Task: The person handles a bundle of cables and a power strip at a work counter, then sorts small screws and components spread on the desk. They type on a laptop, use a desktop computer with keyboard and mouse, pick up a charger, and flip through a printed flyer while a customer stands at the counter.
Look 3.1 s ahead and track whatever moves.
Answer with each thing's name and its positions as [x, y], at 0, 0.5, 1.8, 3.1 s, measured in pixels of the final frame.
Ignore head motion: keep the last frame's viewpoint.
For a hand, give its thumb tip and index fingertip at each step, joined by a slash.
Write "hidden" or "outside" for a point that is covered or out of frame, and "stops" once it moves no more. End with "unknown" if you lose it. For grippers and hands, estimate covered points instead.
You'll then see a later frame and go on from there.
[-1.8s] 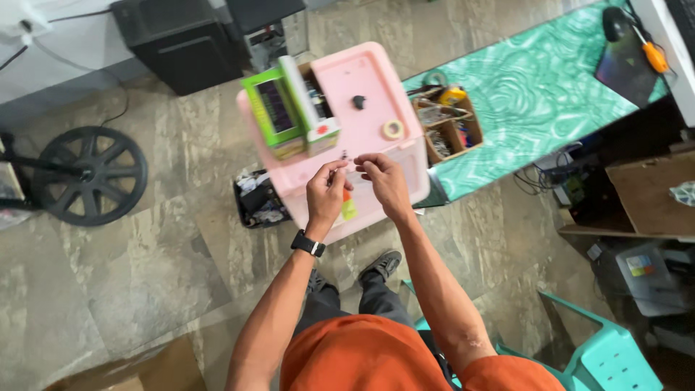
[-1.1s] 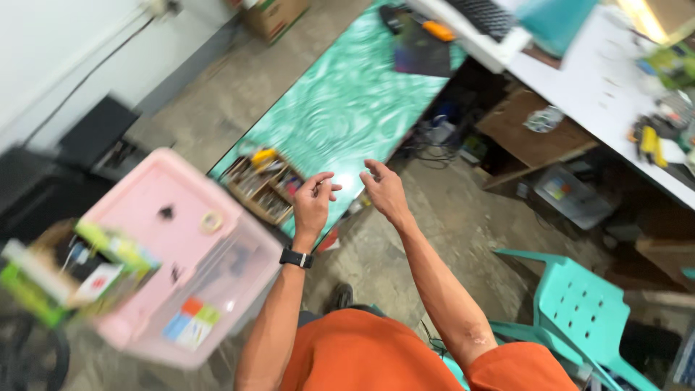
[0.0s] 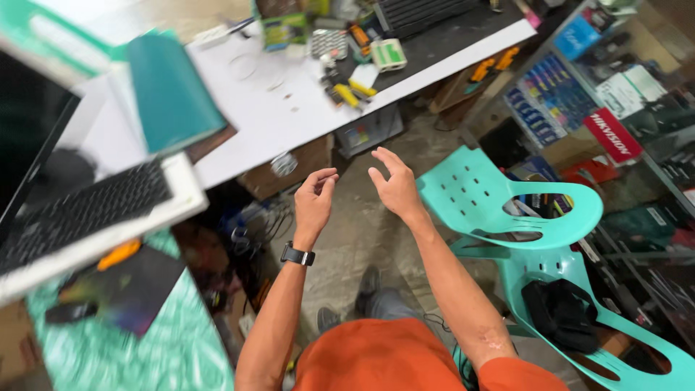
left hand: [331, 179]/[333, 171] [395, 91]/[397, 83] outside outside
right hand: [372, 170]/[375, 152] [424, 85]/[427, 73] [441, 1]/[444, 0] outside

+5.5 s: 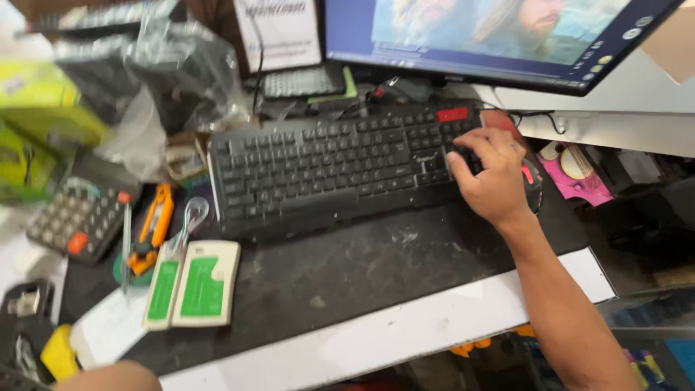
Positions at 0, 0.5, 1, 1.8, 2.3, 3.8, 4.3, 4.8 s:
black and red computer mouse: [529, 182] [529, 182] [529, 182] [514, 181] [524, 173] stops
right hand: [450, 157]/[456, 145] [431, 170]/[434, 155] [434, 168]/[438, 153] [499, 184]/[514, 164] [513, 182]/[527, 161] stops

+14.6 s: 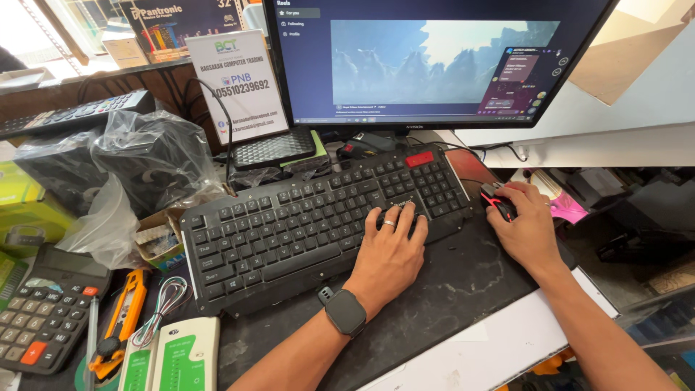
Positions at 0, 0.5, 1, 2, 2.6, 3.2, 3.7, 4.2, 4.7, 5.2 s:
left hand: [418, 250]/[420, 217] [416, 248]/[419, 216] [416, 248]/[419, 216] [415, 244]/[415, 217] [360, 256]/[360, 229] [290, 279]/[271, 237] [297, 284]/[275, 237] [279, 276]/[277, 248] [289, 273]/[281, 264] [289, 275]/[280, 267]
right hand: [491, 209]/[499, 191] [482, 212]/[492, 192] [486, 210]/[494, 191] [486, 203]/[500, 194] [396, 241]/[394, 222] [301, 269]/[287, 240] [303, 270]/[291, 233] [309, 263]/[297, 247] [310, 271]/[297, 263] [309, 271]/[295, 258]

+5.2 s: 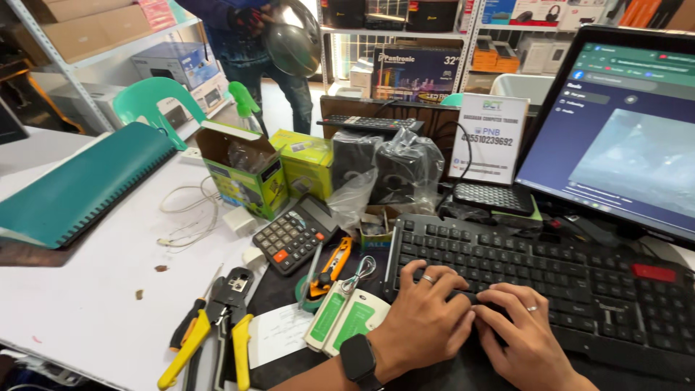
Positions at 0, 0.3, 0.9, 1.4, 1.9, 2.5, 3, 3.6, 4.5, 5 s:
white charger with cable: [239, 220] [239, 220] [239, 220] [239, 220] [239, 220] [239, 220] [236, 214] [275, 206] [445, 317] [429, 308]
left hand: [470, 318]/[463, 306] [469, 320]/[462, 308] [468, 321]/[464, 308] [459, 293]/[458, 283] [213, 207]/[215, 200] [226, 226]/[224, 213] [250, 218]/[243, 195] [276, 199]/[270, 202] [460, 357]/[451, 287] [382, 255]/[371, 243]
right hand: [480, 326]/[476, 307] [481, 324]/[476, 302] [483, 317]/[481, 294] [466, 317]/[465, 301] [460, 316]/[459, 300] [464, 318]/[463, 304] [465, 316]/[464, 304] [462, 316]/[461, 302] [445, 343]/[464, 293] [427, 329]/[450, 289]

